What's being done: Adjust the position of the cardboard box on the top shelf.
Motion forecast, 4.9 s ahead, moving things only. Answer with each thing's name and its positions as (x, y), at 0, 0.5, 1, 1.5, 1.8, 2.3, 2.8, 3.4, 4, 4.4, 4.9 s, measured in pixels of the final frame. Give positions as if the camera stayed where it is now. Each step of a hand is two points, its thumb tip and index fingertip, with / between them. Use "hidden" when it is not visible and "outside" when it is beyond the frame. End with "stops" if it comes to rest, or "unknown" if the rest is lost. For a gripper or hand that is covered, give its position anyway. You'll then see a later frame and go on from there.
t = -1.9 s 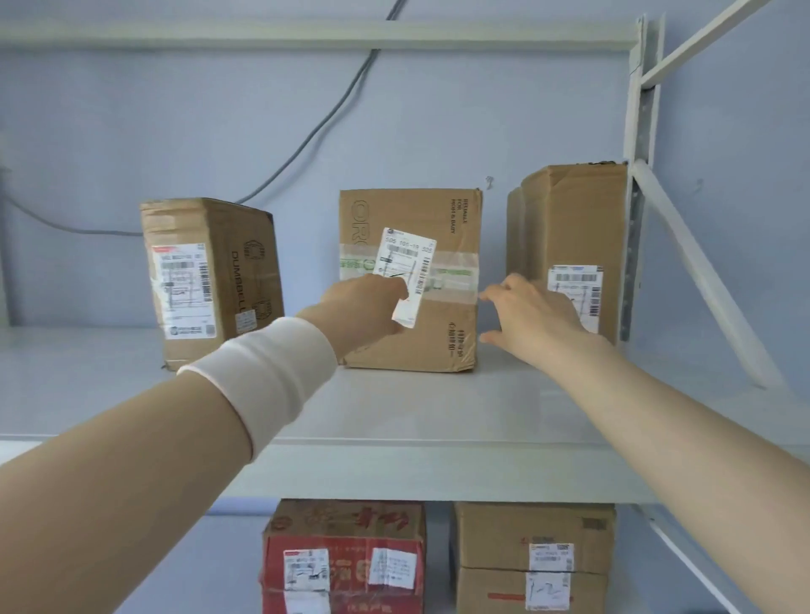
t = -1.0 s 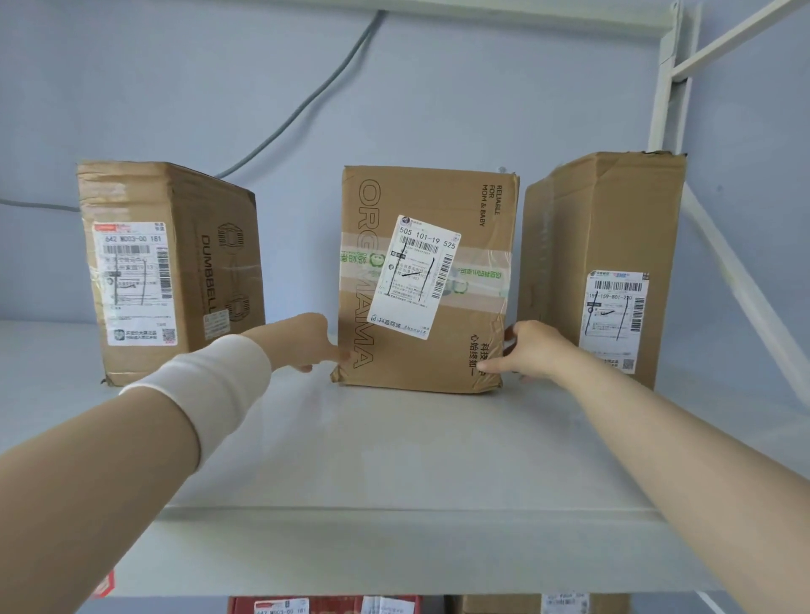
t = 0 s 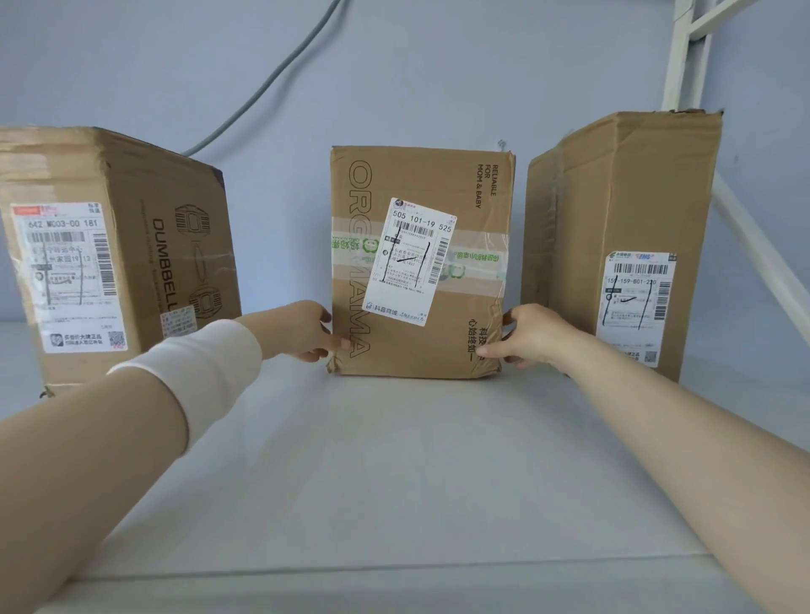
narrow dumbbell cardboard box: (111, 260) (111, 260) (111, 260) (111, 260) (117, 266) (154, 263) (147, 260) outside outside hidden hidden
left hand: (350, 346)/(332, 331) (254, 300)/(266, 253) (75, 314)/(126, 271) outside/(7, 280) (95, 332)/(77, 263) (146, 325)/(155, 291) (144, 332)/(144, 303) outside/(41, 312) outside unknown
right hand: (469, 354)/(494, 336) (455, 331)/(505, 304) (199, 357)/(252, 314) (100, 353)/(184, 309) (123, 345)/(211, 304) (162, 341)/(199, 308) (165, 339)/(215, 309) (67, 386)/(158, 349) outside unknown

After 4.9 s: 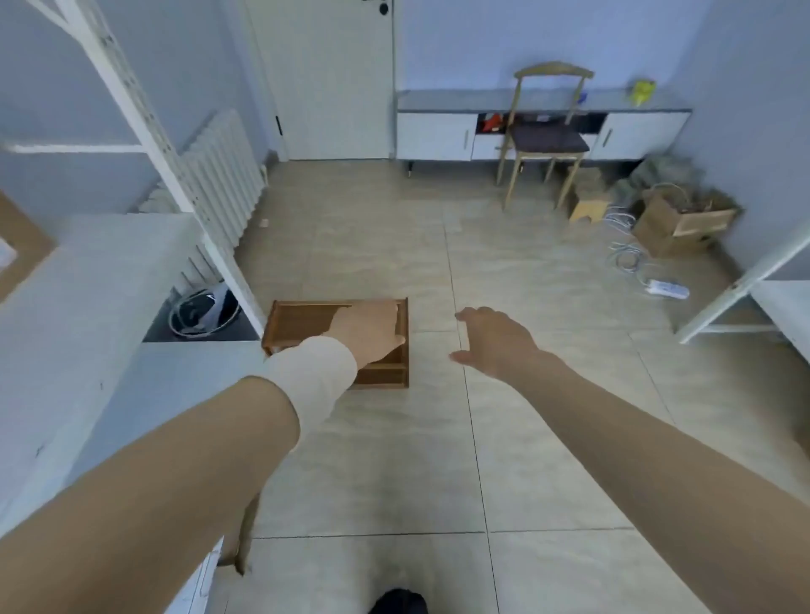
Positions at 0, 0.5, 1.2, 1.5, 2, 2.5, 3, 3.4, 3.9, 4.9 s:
left hand: (402, 330)/(391, 310) (526, 417)/(515, 403) (694, 339)/(689, 333) (755, 303)/(752, 299) outside outside outside outside outside outside
right hand: (449, 351)/(459, 316) (584, 481)/(603, 465) (756, 429)/(789, 436) outside outside outside outside outside outside outside

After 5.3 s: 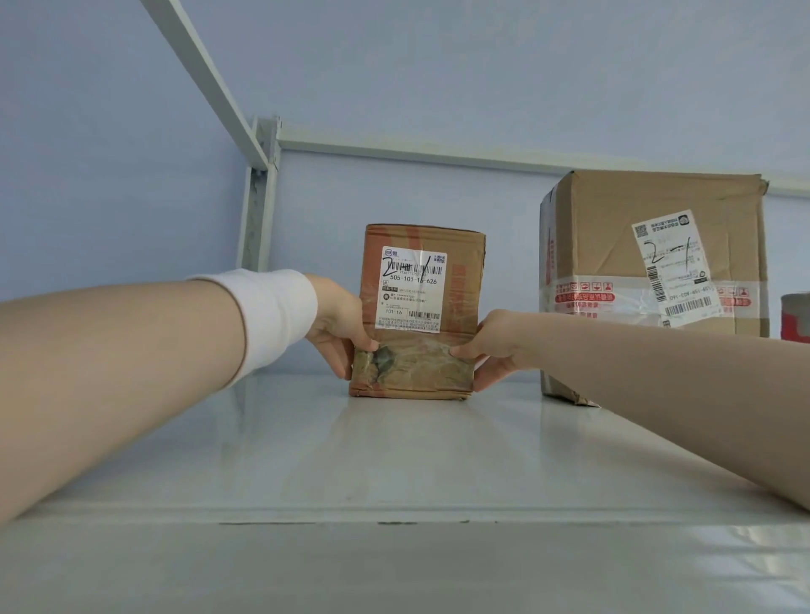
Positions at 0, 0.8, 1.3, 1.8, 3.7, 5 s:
small brown box with red tape and dark stain: (418, 311) (405, 283) stops
large cardboard box with red-white tape: (658, 281) (658, 281) (658, 281) (657, 292) (642, 286) (642, 286)
small red box with white label: (797, 318) (797, 318) (797, 318) (797, 318) (797, 318) outside

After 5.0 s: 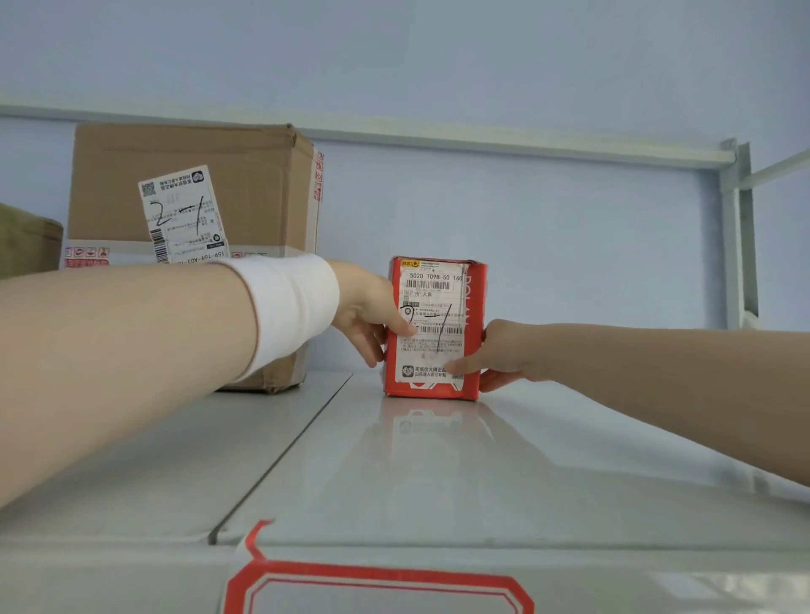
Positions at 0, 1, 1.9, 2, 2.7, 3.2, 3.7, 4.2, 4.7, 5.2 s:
small red box with white label: (434, 329) (414, 327) (414, 327) (414, 327) (414, 327) (414, 327) hidden hidden hidden hidden
left hand: (410, 338)/(409, 328) (375, 328)/(349, 295) (305, 302)/(259, 222) (218, 332)/(199, 227) unknown
right hand: (445, 374)/(447, 356) (450, 375)/(468, 359) (416, 380)/(490, 292) (386, 439)/(476, 335) unknown

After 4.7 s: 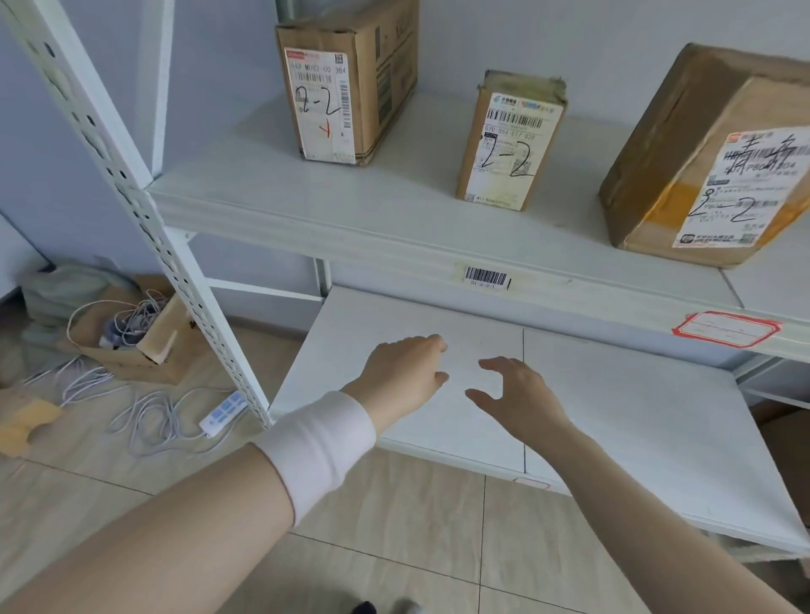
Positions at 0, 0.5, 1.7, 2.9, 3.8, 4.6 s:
cardboard box with orange tape: (721, 162) (721, 162) (721, 162) (721, 162) (721, 162) (736, 153)
left hand: (444, 363)/(442, 336) (462, 219)/(452, 188) (478, 163)/(468, 128) (479, 169)/(449, 126) (635, 252)/(622, 193) (655, 202)/(632, 170)
right hand: (467, 384)/(479, 354) (533, 229)/(556, 205) (503, 167)/(529, 127) (517, 178)/(566, 141) (725, 287)/(739, 251) (729, 224)/(743, 189)

